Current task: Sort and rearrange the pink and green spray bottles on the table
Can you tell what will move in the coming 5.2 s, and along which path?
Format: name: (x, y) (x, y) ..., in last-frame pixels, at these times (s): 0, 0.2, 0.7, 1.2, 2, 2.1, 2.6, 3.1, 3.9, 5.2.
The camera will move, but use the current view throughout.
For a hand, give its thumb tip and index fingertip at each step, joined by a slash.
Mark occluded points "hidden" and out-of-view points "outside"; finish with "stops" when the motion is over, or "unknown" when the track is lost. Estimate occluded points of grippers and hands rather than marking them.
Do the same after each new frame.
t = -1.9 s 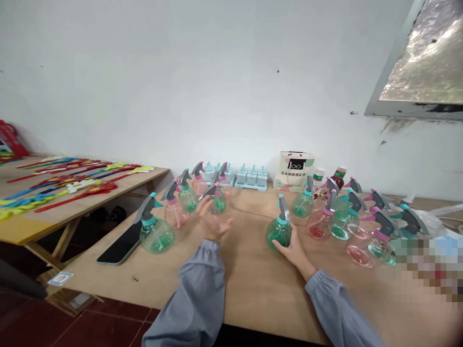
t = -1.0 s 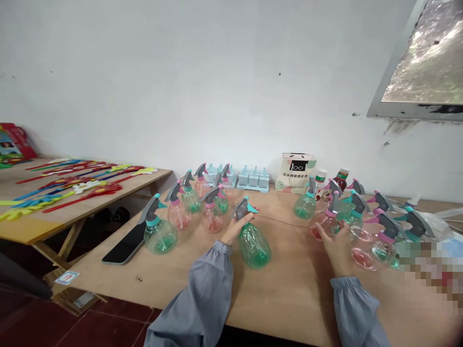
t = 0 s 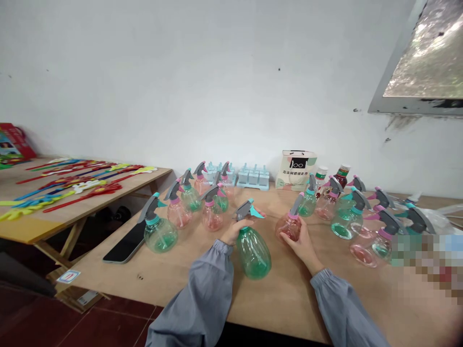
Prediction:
green spray bottle with teal collar: (252, 248) (253, 245) (254, 247) (244, 241) (202, 236) stops
pink spray bottle: (289, 227) (290, 227) (289, 227) (289, 226) (287, 227) (288, 227) (276, 235) (265, 238) (266, 249) hidden
green spray bottle with teal collar: (307, 201) (307, 201) (307, 201) (307, 201) (307, 201) (307, 201) (307, 201) (307, 201) (305, 204) (300, 220)
left hand: (251, 221)/(254, 215) (251, 219)/(255, 215) (250, 219)/(255, 216) (247, 215)/(248, 208) (207, 213)/(197, 207) (199, 218)/(177, 207) (287, 240)/(278, 206) (264, 217)/(265, 202) (262, 214)/(263, 214) unknown
right hand: (282, 232)/(296, 216) (282, 232)/(296, 216) (282, 233)/(295, 216) (282, 232)/(295, 216) (280, 234)/(294, 217) (280, 235)/(294, 218) (263, 250)/(276, 225) (302, 212)/(316, 206) (297, 208)/(316, 204) (292, 226)/(309, 216)

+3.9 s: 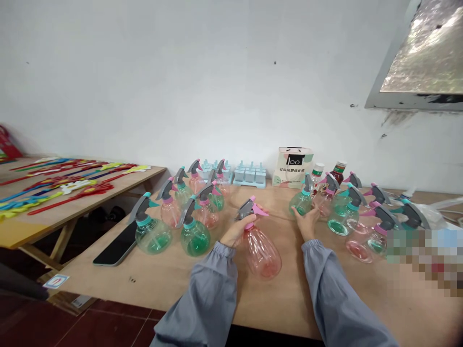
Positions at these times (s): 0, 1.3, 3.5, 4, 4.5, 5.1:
pink spray bottle: (261, 249) hidden (244, 181) stops
green spray bottle with teal collar: (302, 201) (295, 218) (256, 239) (256, 239) (258, 243) (255, 244)
pink spray bottle: (367, 241) (367, 241) (365, 239) (314, 237) (308, 234) (301, 230)
right hand: (293, 206)/(312, 202) (289, 224)/(306, 214) (368, 224)/(400, 227) (313, 225)/(317, 227) unknown

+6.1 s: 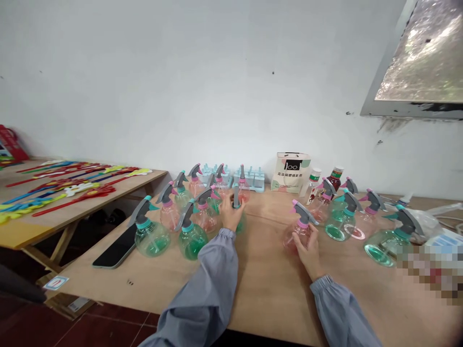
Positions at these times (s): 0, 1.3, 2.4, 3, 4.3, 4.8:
green spray bottle with teal collar: (237, 217) (244, 203) stops
pink spray bottle: (297, 235) (259, 246) (259, 257) (254, 255) (239, 223) (239, 223)
green spray bottle with teal collar: (341, 222) (342, 223) (329, 225) (326, 225) (287, 244) (266, 255)
left hand: (242, 200)/(236, 193) (264, 218)/(263, 207) (260, 222)/(266, 218) (264, 227)/(268, 224) (296, 247)/(278, 213) (276, 224)/(272, 214)
right hand: (295, 233)/(306, 224) (331, 223)/(353, 218) (318, 224)/(341, 219) (315, 226)/(337, 218) unknown

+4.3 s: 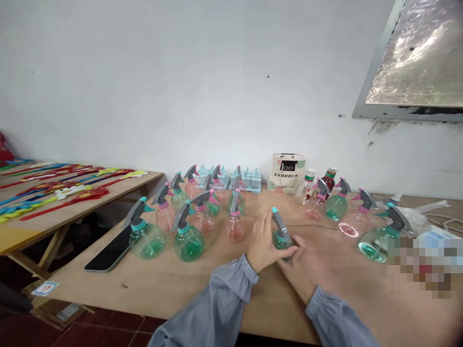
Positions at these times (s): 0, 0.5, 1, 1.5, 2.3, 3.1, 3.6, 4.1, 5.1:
green spray bottle with teal collar: (283, 243) (262, 255) (262, 266) (259, 267) (258, 263) (233, 259) (230, 249) stops
pink spray bottle: (315, 204) (315, 204) (306, 218) (297, 235) (292, 239) (292, 238) (292, 239) (290, 246) (284, 271)
left hand: (291, 245)/(274, 213) (272, 223)/(268, 213) (259, 231)/(266, 221) (256, 231)/(259, 227) (256, 230)/(260, 226) (246, 232)/(240, 224) (238, 228)/(219, 217) (300, 243)/(283, 215) (276, 230)/(278, 231)

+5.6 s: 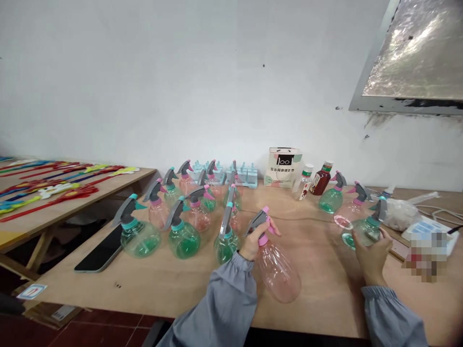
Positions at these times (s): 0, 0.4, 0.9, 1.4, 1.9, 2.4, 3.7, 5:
pink spray bottle: hidden hidden (291, 250) (281, 201) (266, 184) stops
green spray bottle with teal collar: (366, 231) (350, 232) (330, 235) (323, 238) (321, 240) (303, 245) (281, 268) (280, 266)
pink spray bottle: (351, 210) (351, 210) (351, 210) (351, 210) (351, 210) (351, 210) (322, 228) hidden
left hand: (271, 221)/(274, 227) (267, 216)/(269, 218) (282, 226)/(279, 220) (274, 199)/(260, 187) (262, 198)/(250, 191) (291, 205)/(299, 199) (279, 238)/(284, 225) (269, 219)/(272, 226)
right hand: (351, 229)/(375, 226) (340, 233)/(366, 225) (320, 241)/(340, 227) (315, 244)/(333, 230) (314, 245)/(330, 230) (296, 252)/(310, 234) (311, 227)/(330, 218) unknown

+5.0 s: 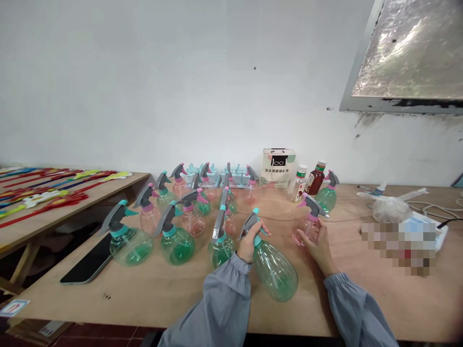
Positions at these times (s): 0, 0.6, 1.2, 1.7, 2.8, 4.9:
green spray bottle with teal collar: (274, 268) (268, 259) (260, 207) (254, 204) stops
pink spray bottle: hidden (306, 228) (306, 228) (304, 229) (275, 255) (259, 237)
green spray bottle with pink collar: (326, 197) (326, 197) (326, 197) (326, 197) (327, 198) (306, 240)
left hand: (263, 221)/(266, 228) (278, 227)/(274, 224) (269, 197)/(259, 186) (277, 202)/(255, 189) (277, 224)/(277, 215) (277, 223)/(264, 208)

